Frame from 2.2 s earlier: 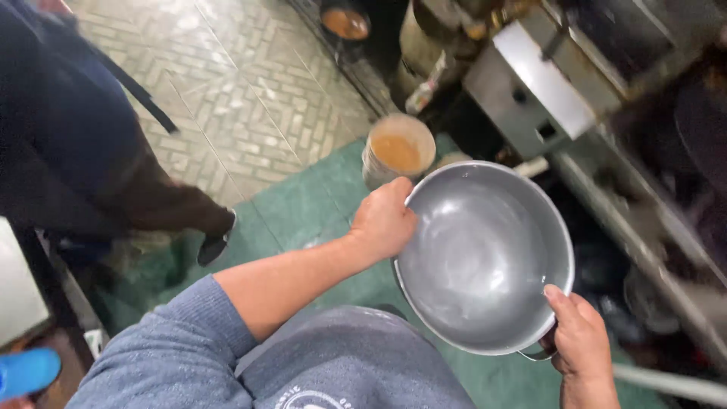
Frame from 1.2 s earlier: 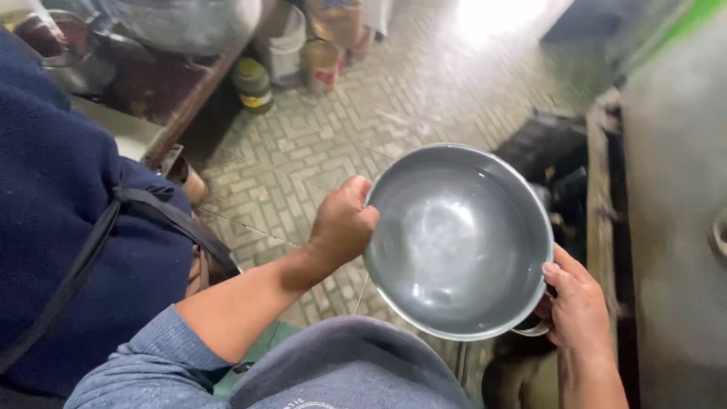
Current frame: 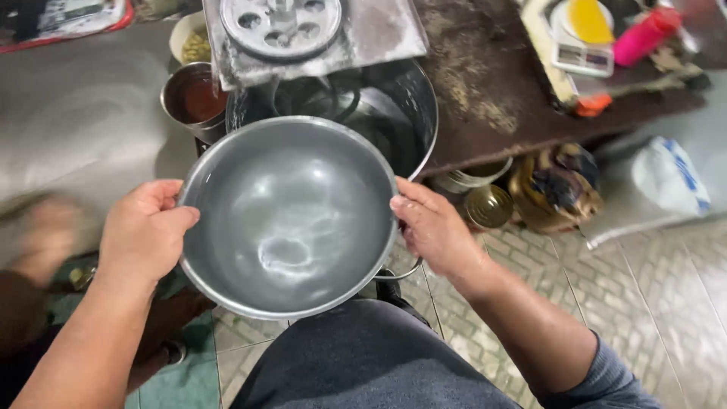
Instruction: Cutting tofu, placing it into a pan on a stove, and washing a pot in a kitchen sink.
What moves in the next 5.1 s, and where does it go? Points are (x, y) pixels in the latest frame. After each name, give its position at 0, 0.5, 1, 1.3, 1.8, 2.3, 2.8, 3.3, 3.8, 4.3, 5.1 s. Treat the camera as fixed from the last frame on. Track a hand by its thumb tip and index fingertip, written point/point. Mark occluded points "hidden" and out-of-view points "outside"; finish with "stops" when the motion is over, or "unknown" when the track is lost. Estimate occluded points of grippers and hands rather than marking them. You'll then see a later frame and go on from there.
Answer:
steel pot with handles: (289, 216) (295, 192) (281, 192) (270, 190) (257, 184) (274, 156) (283, 157) (140, 308) (94, 290) outside outside
left hand: (195, 212)/(192, 192) (200, 200)/(192, 186) (177, 190)/(167, 175) (155, 183)/(149, 162) (128, 150)/(136, 150) (195, 66)/(196, 71) (236, 45)/(219, 73) (51, 383)/outside outside outside outside
right hand: (396, 197)/(376, 181) (394, 156)/(373, 151) (385, 160)/(364, 155) (383, 155)/(362, 155) (375, 160)/(363, 164) (371, 171)/(375, 183) (377, 174)/(371, 182) (246, 262)/(255, 252) (160, 293)/(170, 294) outside outside

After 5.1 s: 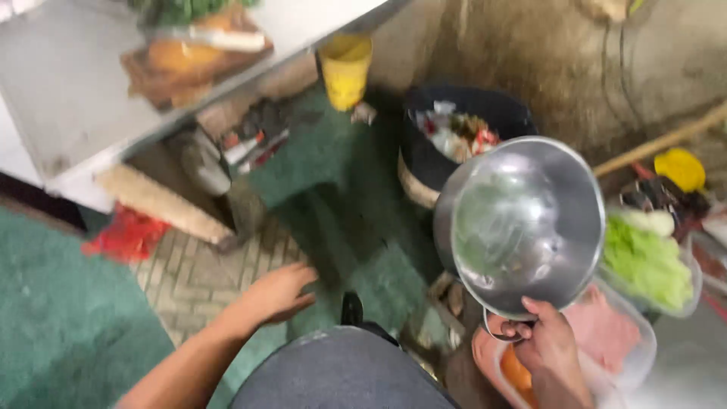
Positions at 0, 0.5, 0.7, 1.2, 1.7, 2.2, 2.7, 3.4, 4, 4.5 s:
steel pot with handles: (523, 227) (428, 39) outside outside outside stops
left hand: (312, 299)/(311, 281) (235, 118)/(234, 113) (255, 42)/(254, 35) outside outside outside outside outside outside outside
right hand: (530, 301)/(523, 299) (441, 87)/(441, 90) (430, 37)/(427, 41) outside outside stops

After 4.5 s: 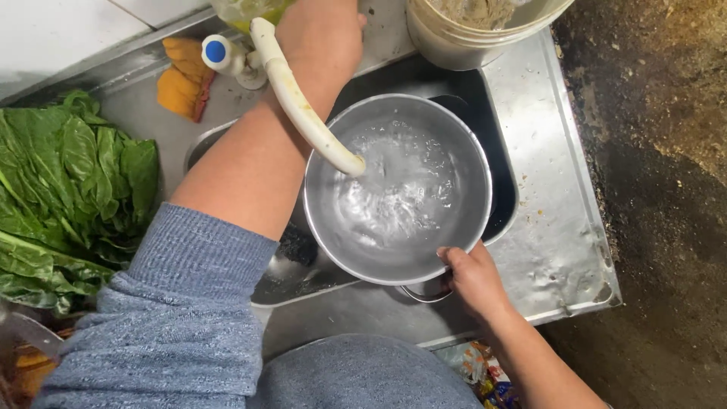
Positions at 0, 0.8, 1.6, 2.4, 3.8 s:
left hand: (355, 19)/(348, 15) (245, 75)/(236, 52) (250, 49)/(209, 39) (249, 47)/(206, 35) (347, 45)/(348, 30)
right hand: (445, 250)/(441, 243) (457, 259)/(456, 250) stops

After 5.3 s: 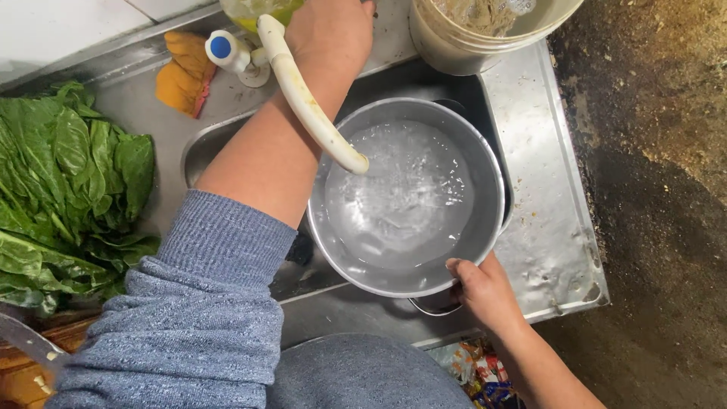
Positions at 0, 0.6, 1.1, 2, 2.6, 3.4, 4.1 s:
steel pot with handles: (406, 198) (405, 197) (405, 199) (400, 200) (402, 202) (400, 222) (435, 221)
white tap knob with blue cap: (222, 48) (222, 48) (222, 48) (228, 44) hidden hidden (235, 42)
left hand: (371, 6)/(350, 11) (364, 25)/(369, 9) (374, 31)/(366, 7) (238, 80)/(239, 58) (247, 53)/(226, 35) (242, 57)/(229, 48) (365, 17)/(363, 8)
right hand: (458, 264)/(452, 254) (457, 262)/(454, 250) (458, 263)/(455, 252) (454, 261)/(451, 248) (460, 262)/(452, 251) (467, 283)/(460, 268) (493, 278)/(485, 265)

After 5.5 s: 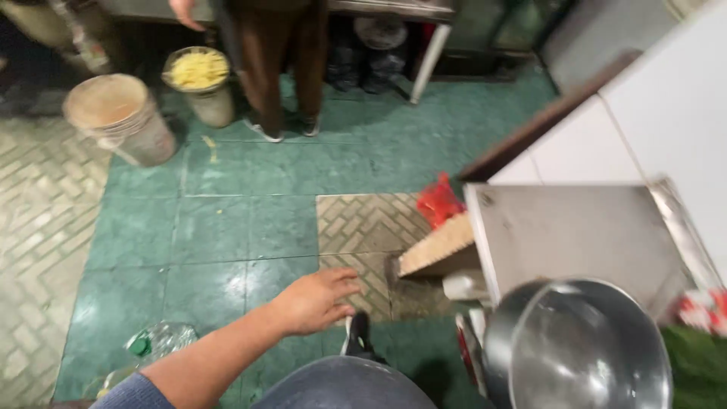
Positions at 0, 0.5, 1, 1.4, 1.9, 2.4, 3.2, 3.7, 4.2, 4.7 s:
left hand: (350, 312)/(357, 287) (117, 279)/(106, 264) outside outside outside unknown

